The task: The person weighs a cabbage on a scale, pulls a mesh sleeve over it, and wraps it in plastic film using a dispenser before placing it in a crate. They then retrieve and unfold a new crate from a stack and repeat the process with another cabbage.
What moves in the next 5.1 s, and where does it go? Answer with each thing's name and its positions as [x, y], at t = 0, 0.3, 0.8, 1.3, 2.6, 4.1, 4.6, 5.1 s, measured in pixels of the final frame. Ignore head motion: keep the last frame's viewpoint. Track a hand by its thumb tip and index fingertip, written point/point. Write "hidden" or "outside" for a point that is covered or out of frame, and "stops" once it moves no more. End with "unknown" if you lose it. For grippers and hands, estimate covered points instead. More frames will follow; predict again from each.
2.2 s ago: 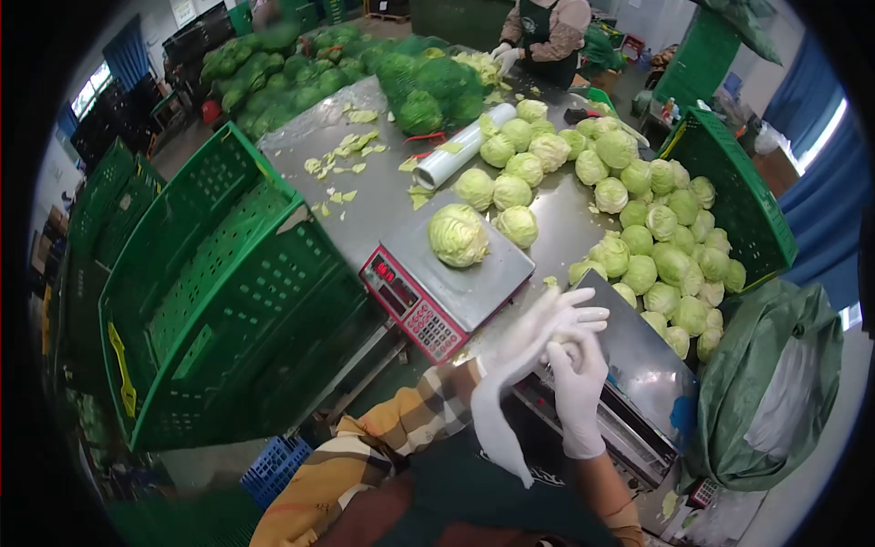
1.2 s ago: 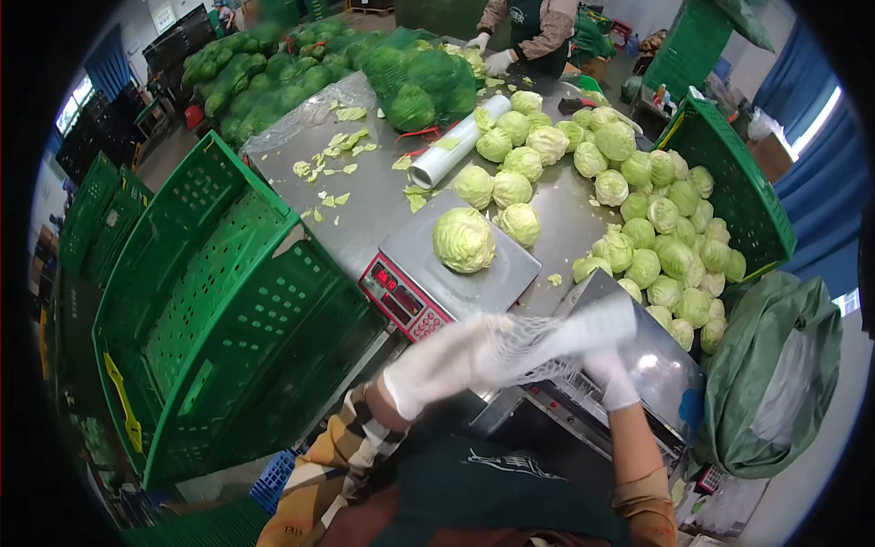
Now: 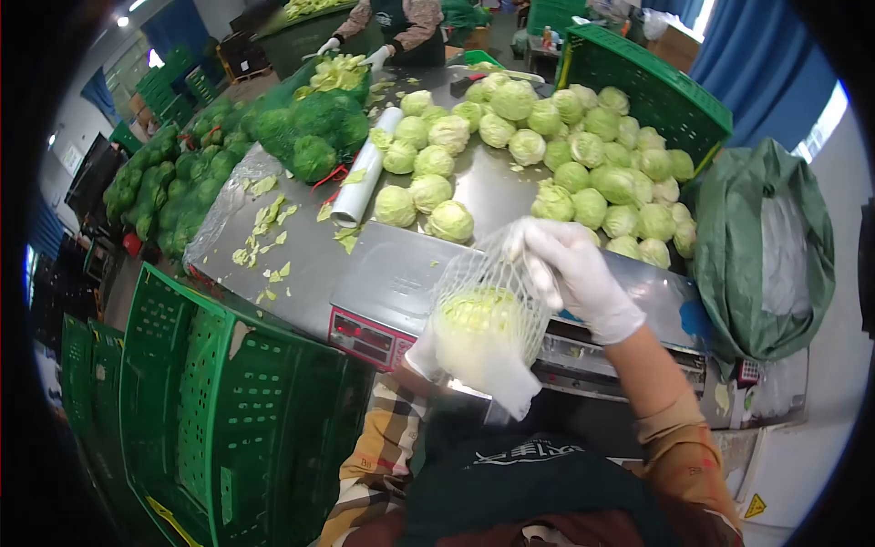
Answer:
pale green cabbage: [479, 328] [567, 327] [660, 302] [660, 309] [661, 300] [574, 434] [499, 446] [518, 486]
white foam mesh sleeve: [487, 325] [571, 333] [647, 304] [651, 305] [660, 302] [579, 434] [505, 447] [518, 488]
clear plastic film sheet: hidden hidden hidden hidden [655, 297] [570, 425] [506, 440] [509, 476]
left hand: [465, 304]/[489, 291] [541, 301]/[567, 293] [628, 277]/[632, 297] [559, 323]/[573, 304] [658, 307]/[652, 258] [488, 396]/[489, 408] [472, 390]/[470, 398] [513, 455]/[528, 444]
right hand: [526, 249]/[516, 273] [594, 297]/[583, 292] [689, 289]/[668, 296] [706, 354]/[710, 333] [668, 330]/[686, 281] [672, 402]/[665, 405] [548, 413]/[551, 411] [510, 459]/[514, 450]

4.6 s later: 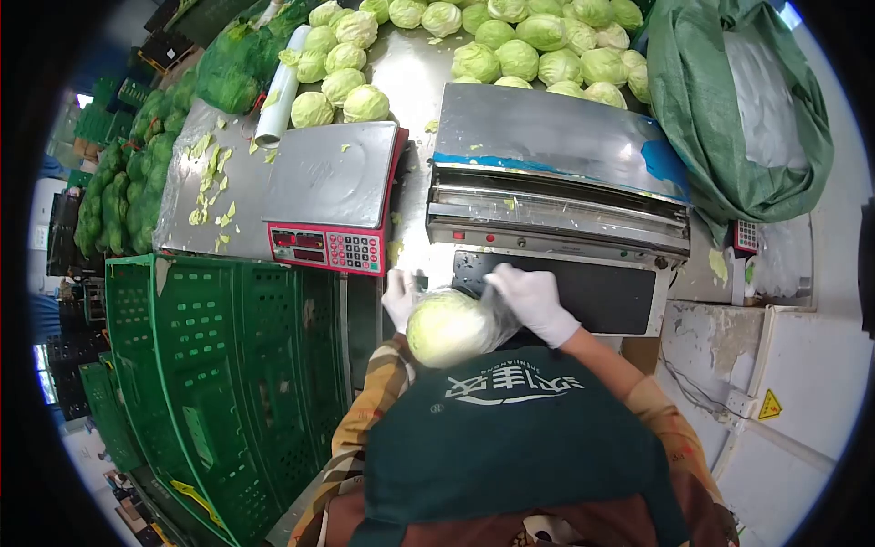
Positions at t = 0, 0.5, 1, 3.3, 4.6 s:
pale green cabbage: [448, 330] [456, 371] [437, 332] [171, 374] [171, 374]
white foam mesh sleeve: [457, 330] [448, 375] [435, 333] [147, 306] hidden
clear plastic film sheet: [465, 323] [459, 363] [440, 323] [147, 306] hidden
left hand: [408, 270]/[410, 279] [443, 334]/[464, 320] [369, 282]/[442, 285] [437, 105]/[420, 83] [350, 200]/[345, 185]
right hand: [493, 282]/[496, 280] [419, 337]/[416, 323] [457, 256]/[446, 251] [651, 77]/[641, 68] [361, 190]/[354, 190]

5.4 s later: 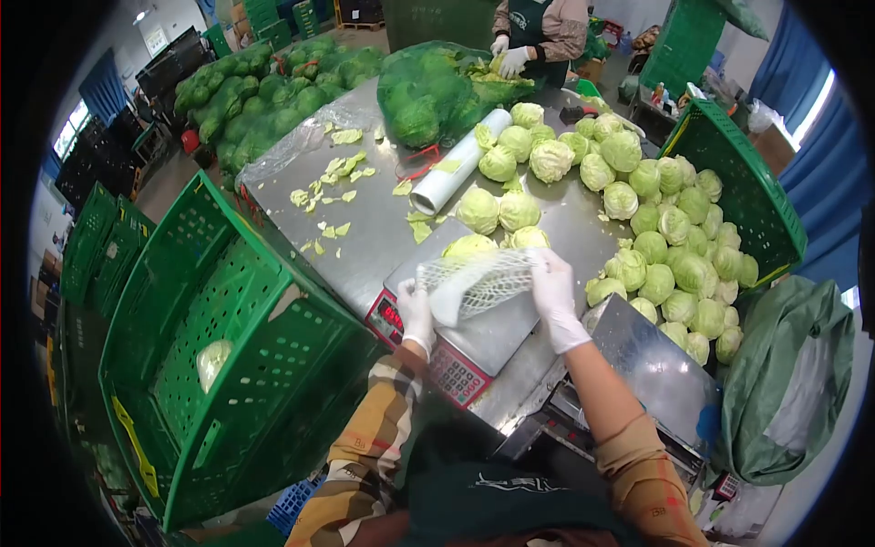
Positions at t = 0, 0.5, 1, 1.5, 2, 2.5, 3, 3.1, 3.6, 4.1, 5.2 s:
pale green cabbage: [470, 257] [477, 288] [520, 317] [542, 329] [533, 331] [512, 315] [529, 389] [524, 377] [699, 390] [726, 416] [726, 416]
white foam mesh sleeve: [473, 283] [448, 332] [475, 363] [484, 363] [474, 363] [473, 362] [522, 373] [527, 376] [669, 376] [673, 391] [710, 402]
left hand: [427, 285]/[425, 284] [483, 304]/[486, 287] [480, 319]/[490, 282] [503, 381]/[485, 344] [500, 350]/[477, 326] [511, 356]/[503, 327] [507, 355]/[516, 331] [511, 356]/[526, 336] [659, 364]/[664, 346] [671, 372]/[659, 370] [686, 328]/[685, 318]
right hand: [529, 251]/[522, 255] [505, 337]/[484, 322] [506, 393]/[494, 368] [525, 406]/[516, 389] [517, 393]/[508, 357] [505, 417]/[504, 401] [607, 319]/[587, 328] [604, 364]/[587, 381] [723, 389]/[708, 367] [702, 422]/[701, 411] [776, 411]/[767, 402]

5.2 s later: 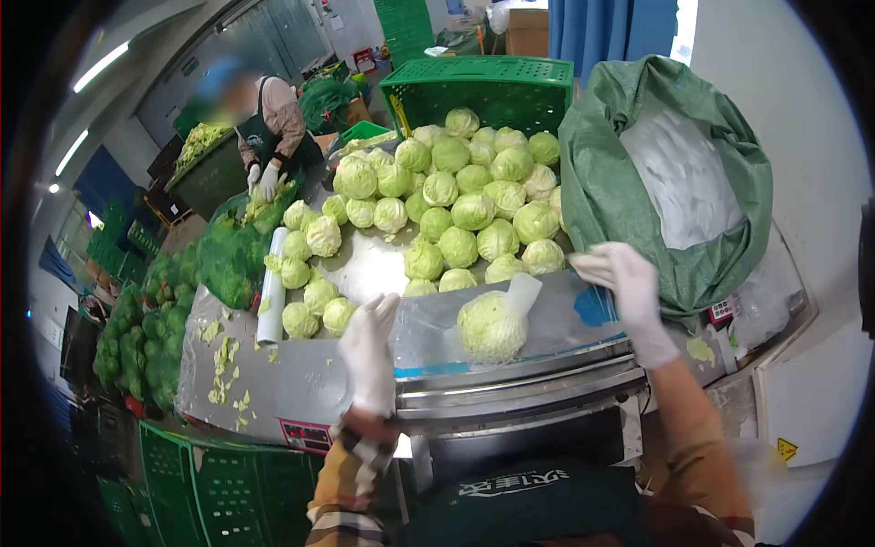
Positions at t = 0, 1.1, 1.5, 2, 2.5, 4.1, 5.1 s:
pale green cabbage: [491, 327] [506, 466] [496, 459] [453, 478] [435, 501] [198, 542] [198, 542]
pale green cabbage: [301, 320] [301, 320] [301, 320] [301, 320] [301, 320] [301, 320] [295, 366]
white foam mesh sleeve: [498, 323] [507, 468] [494, 459] [454, 478] [437, 500] [198, 542] [198, 542]
clear plastic film sheet: [499, 312] [523, 458] [509, 451] [468, 470] [446, 491] [198, 542] [198, 542]
left hand: [365, 310]/[381, 295] [462, 463]/[485, 477] [422, 473]/[423, 479] [378, 471]/[383, 478] [410, 442]/[412, 443] [256, 336]/[239, 331] [305, 371]/[272, 360]
right hand: [611, 248]/[592, 251] [546, 453]/[536, 461] [572, 447]/[573, 448] [512, 431]/[515, 434] [411, 469]/[409, 462] [684, 234]/[684, 225] [707, 208]/[712, 201]

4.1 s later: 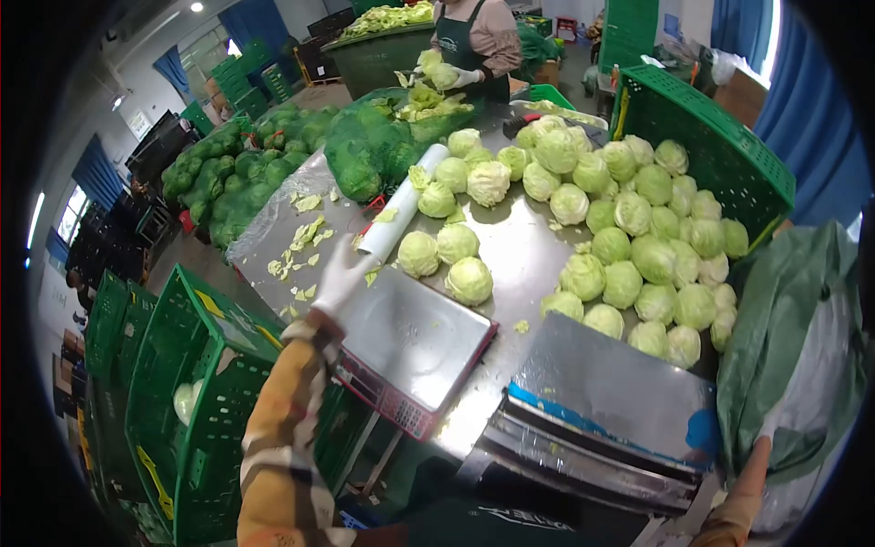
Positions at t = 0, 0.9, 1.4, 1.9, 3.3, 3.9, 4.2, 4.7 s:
pale green cabbage: [418, 253] [397, 312] [378, 367] [284, 413] [385, 332] [355, 338] [377, 321] [376, 340]
white foam mesh sleeve: hidden hidden [493, 500] [472, 204] [398, 446] [378, 435] [387, 430] [372, 391]
left hand: [374, 259]/[354, 238] [410, 327]/[377, 292] [339, 368]/[367, 338] [251, 424]/[269, 391] [362, 333]/[365, 313] [336, 315]/[326, 294] [370, 305]/[366, 306] [372, 335]/[374, 312]
right hand: [777, 397]/[781, 388] [812, 398]/[817, 394] [521, 452]/[511, 437] [501, 232]/[509, 224] [448, 430]/[440, 414] [418, 407]/[417, 386] [421, 404]/[424, 382] [387, 364]/[393, 312]

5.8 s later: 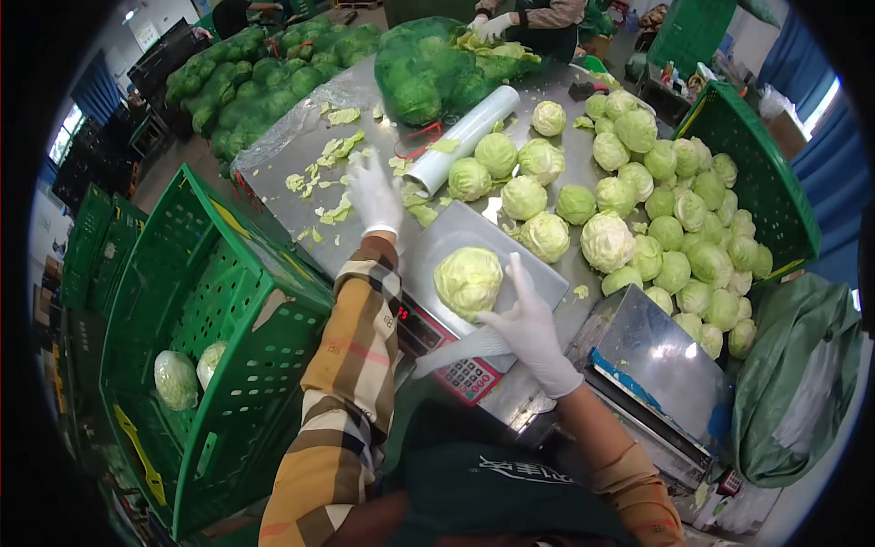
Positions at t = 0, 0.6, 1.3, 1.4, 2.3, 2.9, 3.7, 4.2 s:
pale green cabbage: [468, 282] [468, 282] [468, 282] [468, 282] [460, 301] [625, 414] [705, 404] [705, 404]
white foam mesh sleeve: [459, 351] [482, 518] [527, 431] [504, 446] [472, 381] [643, 421] [711, 411] [711, 411]
left hand: [402, 184]/[391, 171] [548, 382]/[580, 364] [434, 358]/[460, 360] [455, 374]/[478, 377] [414, 291]/[471, 292] [626, 418]/[639, 396] [630, 394]/[655, 379] [625, 425]/[627, 416]
right hand: [483, 315]/[514, 257] [551, 378]/[579, 353] [504, 436]/[491, 427] [511, 417]/[500, 417] [527, 365]/[498, 366] [635, 405]/[626, 394] [715, 469]/[729, 449] [702, 478]/[699, 474]

